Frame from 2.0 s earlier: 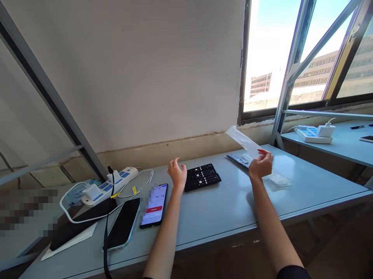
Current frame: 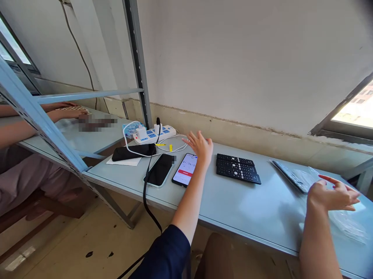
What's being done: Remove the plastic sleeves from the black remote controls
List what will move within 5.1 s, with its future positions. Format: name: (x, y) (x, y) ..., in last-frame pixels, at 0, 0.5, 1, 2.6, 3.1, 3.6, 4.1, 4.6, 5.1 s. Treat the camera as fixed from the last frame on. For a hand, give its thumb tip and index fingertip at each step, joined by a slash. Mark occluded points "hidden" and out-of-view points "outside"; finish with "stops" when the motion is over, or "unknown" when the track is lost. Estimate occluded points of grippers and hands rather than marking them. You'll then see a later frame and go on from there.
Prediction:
black remote control: (290, 177) (290, 177) (290, 177) (290, 177) (290, 177) (290, 177) (284, 174) (273, 175) (273, 149)
clear plastic sleeve: (291, 177) (291, 177) (291, 177) (291, 177) (291, 177) (291, 177) (285, 176) (274, 180) (274, 155)
left hand: (205, 140)/(200, 133) (213, 146)/(209, 143) (192, 146)/(178, 141) (280, 209)/(278, 210) (277, 208)/(273, 204) (279, 207)/(274, 204) (266, 178)/(263, 177) (260, 171)/(259, 171) (249, 161)/(259, 155)
right hand: (315, 182)/(317, 174) (310, 184)/(314, 182) (315, 178)/(322, 179) unknown

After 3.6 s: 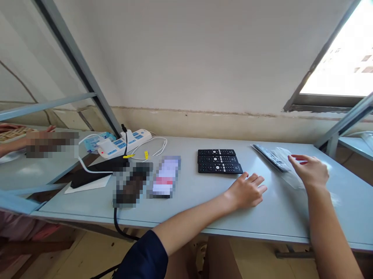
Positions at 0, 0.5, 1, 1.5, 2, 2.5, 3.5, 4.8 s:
black remote control: (269, 157) (264, 157) (255, 159) (250, 136) (220, 151) (208, 144) (218, 149) hidden
clear plastic sleeve: (270, 158) (265, 159) (257, 164) (251, 142) (220, 151) (218, 143) (223, 149) (220, 144)
left hand: (261, 193)/(257, 190) (245, 168)/(244, 167) (240, 162)/(239, 161) (228, 154)/(237, 144) (222, 151)/(228, 145) (223, 148)/(216, 138) (229, 155)/(225, 145) (212, 143)/(211, 142)
right hand: (283, 156)/(283, 160) (261, 161)/(261, 159) (246, 158)/(252, 155) (245, 147)/(249, 140) (226, 156)/(231, 156) (245, 140)/(248, 143) (236, 146)/(237, 152) unknown

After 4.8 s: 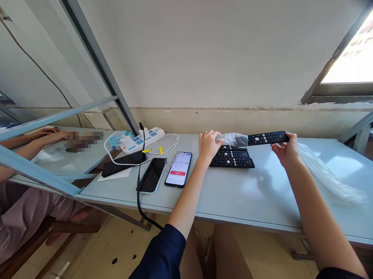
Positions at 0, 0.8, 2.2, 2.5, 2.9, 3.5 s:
black remote control: hidden (235, 161) (233, 173) (229, 173) (226, 172) (233, 174)
clear plastic sleeve: (231, 139) (229, 123) (236, 133) (231, 128) (233, 132) (238, 147)
left hand: (222, 138)/(221, 137) (221, 134)/(221, 140) (223, 139)/(222, 141) (220, 139)/(218, 136) (216, 140)/(219, 136) (219, 141)/(229, 140)

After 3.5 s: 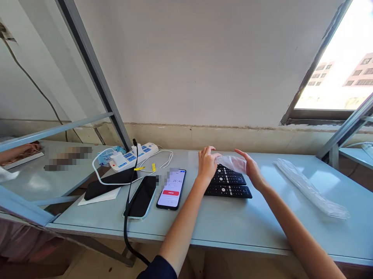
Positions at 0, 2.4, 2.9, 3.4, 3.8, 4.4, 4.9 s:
black remote control: (227, 191) (227, 191) (227, 191) (227, 191) (228, 192) (229, 184) (273, 196)
set of black remote controls: (226, 176) (226, 176) (226, 176) (226, 176) (223, 175) (225, 170) (267, 179)
clear plastic sleeve: (231, 163) (308, 184) hidden hidden hidden hidden hidden
bundle of clear plastic sleeves: (309, 189) (309, 189) (309, 189) (309, 189) (309, 189) (310, 186) (319, 191)

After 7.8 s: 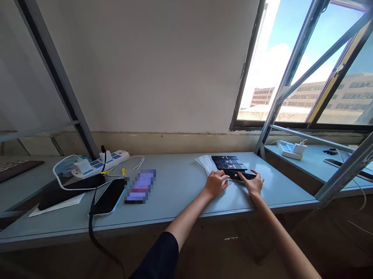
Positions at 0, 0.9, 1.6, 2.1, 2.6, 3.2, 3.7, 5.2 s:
black remote control: (240, 176) (248, 176) (226, 156) (194, 138) (188, 147) (196, 148) (199, 144) (198, 158)
clear plastic sleeve: hidden hidden (173, 154) (172, 152) (176, 162) (174, 162) (171, 158) (175, 167)
left hand: (227, 182)/(229, 179) (224, 177)/(224, 178) (166, 151)/(171, 151) (180, 153)/(185, 152) (188, 168)/(186, 165) (178, 162)/(183, 164) (177, 158)/(179, 159) (188, 170)/(185, 167)
right hand: (239, 171)/(249, 172) (246, 178)/(254, 188) (222, 164)/(231, 164) (190, 143)/(196, 147) (191, 146)/(192, 146) (202, 148)/(198, 148) (203, 145)/(204, 147) (206, 144)/(200, 148)

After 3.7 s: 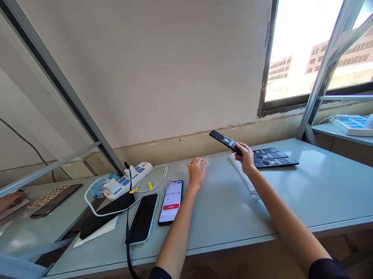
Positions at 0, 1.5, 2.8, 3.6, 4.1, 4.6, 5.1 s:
black remote control: (226, 142) (228, 158) (209, 169) (216, 158) (205, 170) stops
clear plastic sleeve: (197, 164) (203, 173) (193, 170) (208, 163) (210, 168) (209, 170) (209, 171)
left hand: (203, 163)/(205, 163) (219, 174)/(216, 172) (218, 173)/(213, 163) (214, 166)/(210, 160) (218, 171)/(214, 162) (218, 173)/(217, 163) (215, 172)/(218, 163)
right hand: (234, 142)/(234, 145) (238, 141)/(229, 146) (220, 165)/(215, 162) (224, 147)/(220, 150) (217, 166)/(216, 162) (216, 165)/(216, 163) (226, 166)/(220, 163)

